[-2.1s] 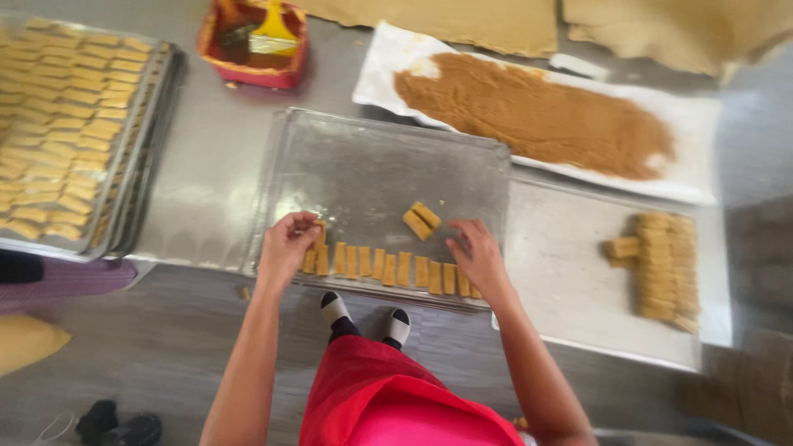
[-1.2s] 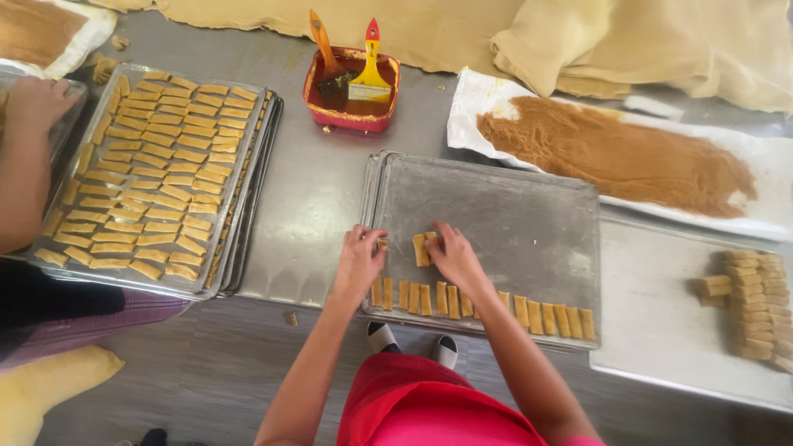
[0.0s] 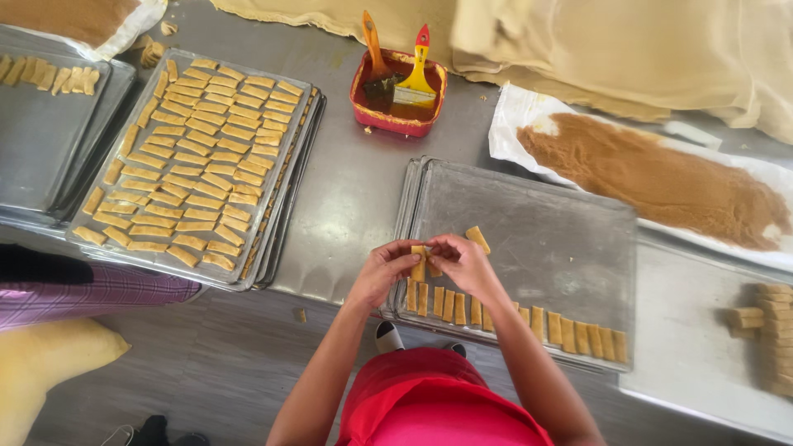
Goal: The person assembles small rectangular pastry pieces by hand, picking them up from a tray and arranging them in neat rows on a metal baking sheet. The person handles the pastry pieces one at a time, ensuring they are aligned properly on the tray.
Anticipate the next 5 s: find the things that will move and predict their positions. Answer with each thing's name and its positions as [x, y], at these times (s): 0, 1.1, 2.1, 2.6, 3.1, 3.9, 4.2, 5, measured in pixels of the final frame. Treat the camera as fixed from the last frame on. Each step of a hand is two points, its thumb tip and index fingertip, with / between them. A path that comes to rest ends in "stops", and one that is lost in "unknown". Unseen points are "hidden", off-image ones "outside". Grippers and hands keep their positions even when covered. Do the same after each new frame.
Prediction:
small stack of pastry strips: [419, 263] [421, 280] [420, 276] [425, 275] [436, 281] [449, 281] [418, 260] [453, 269]
left hand: [415, 257]/[421, 246] [411, 278]/[414, 259] [416, 269]/[415, 257] [419, 269]/[419, 258] [432, 274]/[433, 265] [447, 276]/[440, 267] [418, 256]/[409, 243] [454, 280]/[459, 261]
right hand: [431, 257]/[428, 245] [428, 270]/[427, 262] [430, 274]/[434, 265] [456, 265]/[454, 250] [442, 278]/[443, 266] [460, 281]/[460, 269] [492, 263]/[492, 256] [476, 281]/[473, 258]

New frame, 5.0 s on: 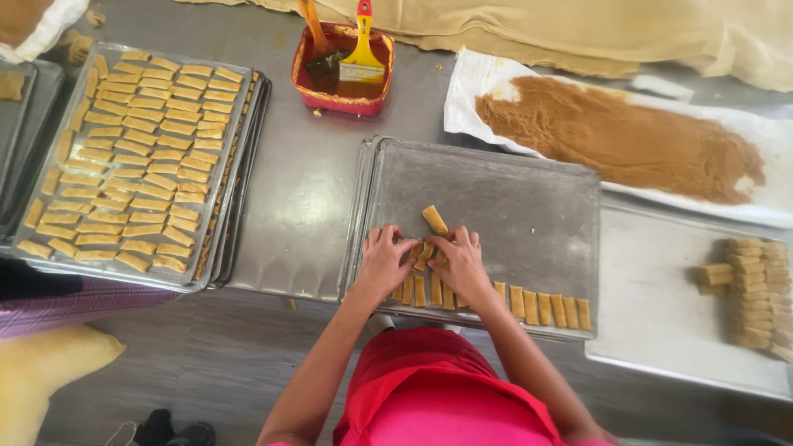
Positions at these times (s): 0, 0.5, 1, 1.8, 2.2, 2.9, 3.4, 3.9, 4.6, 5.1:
short stack of pastry strips: [435, 221] [435, 221] [433, 216] [430, 246] [441, 259] [457, 264] [479, 268] [484, 267] hidden hidden
left hand: [413, 263]/[417, 244] [418, 267]/[421, 246] [409, 234]/[415, 220] [426, 235]/[431, 230] [433, 253]/[438, 239] [448, 257]/[450, 245] [468, 263]/[472, 249] [482, 259]/[488, 250] [482, 254]/[486, 242] [576, 287]/[584, 276]
right hand: [434, 263]/[430, 239] [447, 259]/[447, 236] [429, 227]/[437, 202] [466, 236]/[466, 228] [468, 255]/[465, 241] [482, 264]/[480, 250] [484, 268]/[490, 261] [502, 267]/[499, 251] [706, 289]/[714, 264] [704, 294]/[694, 265]

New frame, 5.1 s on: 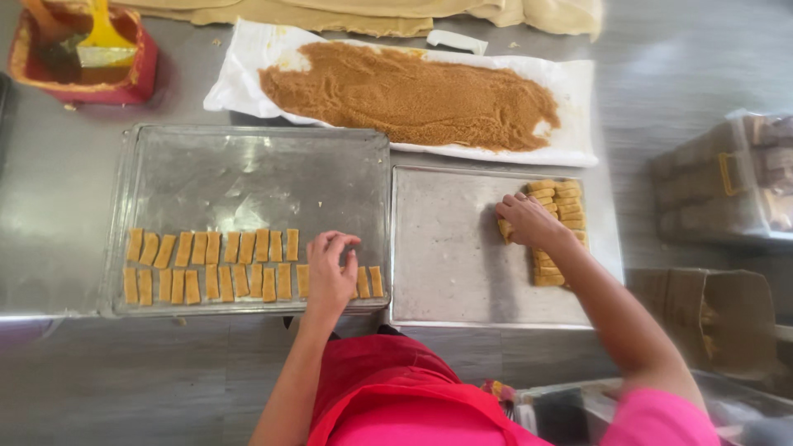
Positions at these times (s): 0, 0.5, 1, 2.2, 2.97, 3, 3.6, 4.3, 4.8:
thick stack of pastry strips: [507, 227] [418, 259] [307, 265] [249, 252] [261, 254] [261, 255] [270, 261] [287, 259] [269, 241]
left hand: [352, 254]/[355, 242] [417, 268]/[410, 246] [305, 261]/[320, 252] [277, 249]/[282, 239] [288, 253]/[290, 242] [287, 252]/[289, 241] [309, 267]/[310, 253] [311, 254]/[317, 256] [283, 233]/[287, 235]
right hand: [510, 243]/[499, 215] [430, 251]/[424, 238] [344, 259]/[339, 244] [312, 250]/[315, 239] [319, 249]/[318, 239] [325, 245]/[324, 236] [310, 269]/[300, 251] [324, 263]/[322, 249] [356, 249]/[353, 239]

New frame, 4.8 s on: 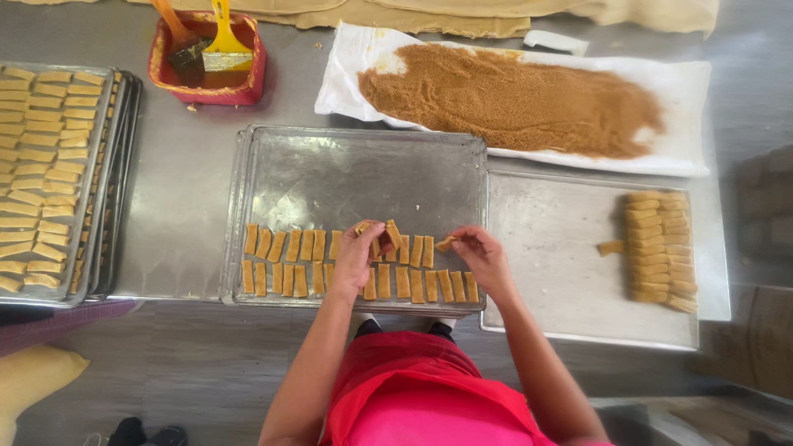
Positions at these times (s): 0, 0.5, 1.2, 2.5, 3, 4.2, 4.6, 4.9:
thick stack of pastry strips: [379, 234] [424, 240] [443, 255] [386, 259] [226, 247] [255, 214] [255, 212] [252, 202]
single pastry strip: hidden hidden hidden hidden [253, 201] [235, 195] stops
left hand: [383, 226]/[385, 228] [434, 233]/[437, 236] [438, 252]/[450, 237] [381, 256]/[375, 243] [215, 245]/[212, 232] [246, 212]/[253, 203] [246, 207]/[256, 206] [230, 205]/[233, 199]
right hand: [453, 245]/[451, 235] [448, 250]/[450, 231] [454, 253]/[451, 238] [392, 253]/[391, 242] [256, 189]/[254, 180] [262, 206]/[258, 198] [258, 203]/[253, 195] [279, 190]/[277, 181]

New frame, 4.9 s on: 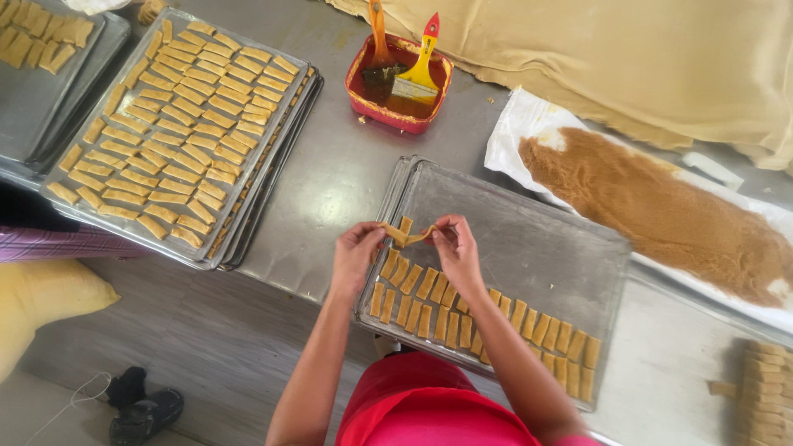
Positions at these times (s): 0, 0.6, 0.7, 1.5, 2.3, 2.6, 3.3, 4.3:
thick stack of pastry strips: [404, 237] [412, 236] [417, 234] [424, 245] hidden hidden hidden hidden
left hand: [384, 233]/[386, 228] [411, 238]/[412, 234] [409, 238]/[411, 231] [413, 226]/[418, 212] [423, 259]/[433, 243] [415, 240]/[424, 229] [725, 362]/[736, 329] [732, 365]/[728, 319]
right hand: [433, 233]/[435, 225] [417, 243]/[419, 227] [420, 243]/[426, 226] [424, 251]/[427, 234] [511, 293]/[512, 277] [650, 414]/[655, 402] outside outside

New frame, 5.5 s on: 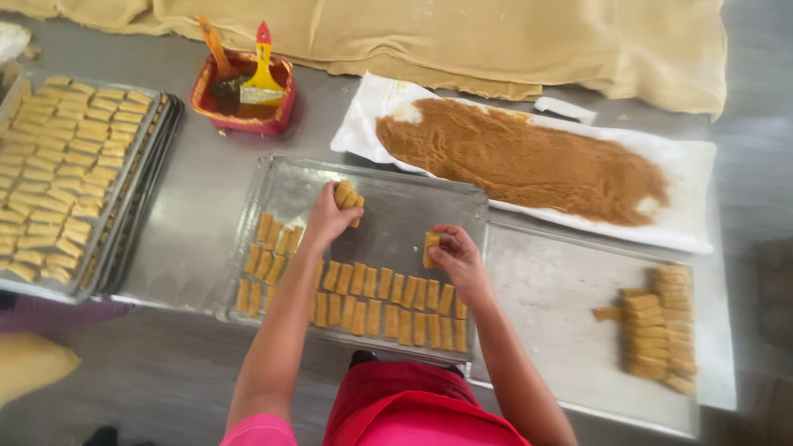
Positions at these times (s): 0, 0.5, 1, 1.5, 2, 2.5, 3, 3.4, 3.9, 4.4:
bunch of pastry strips: [348, 199] [313, 189] [313, 189] [313, 189] [313, 189] [313, 189] [313, 189] [313, 189] [324, 194] [320, 201]
layered stack of pastry strips: [432, 249] [355, 242] [268, 232] [284, 249] [288, 251] [289, 246] [323, 240] stops
left hand: [361, 212]/[338, 188] [339, 225]/[344, 203] [261, 232]/[259, 218] [273, 248]/[268, 238] [273, 238]/[270, 231] [279, 241]/[277, 231] [321, 235]/[321, 226] [325, 244]/[324, 229] [320, 194]/[316, 181] [320, 203]/[322, 193]
right hand: [431, 250]/[433, 231] [355, 240]/[354, 223] [323, 225]/[326, 216] [288, 241]/[281, 225] [292, 248]/[295, 238] [297, 238]/[289, 221] [340, 234]/[338, 222] [339, 251]/[337, 231] [330, 201]/[339, 190] [355, 209]/[363, 195]

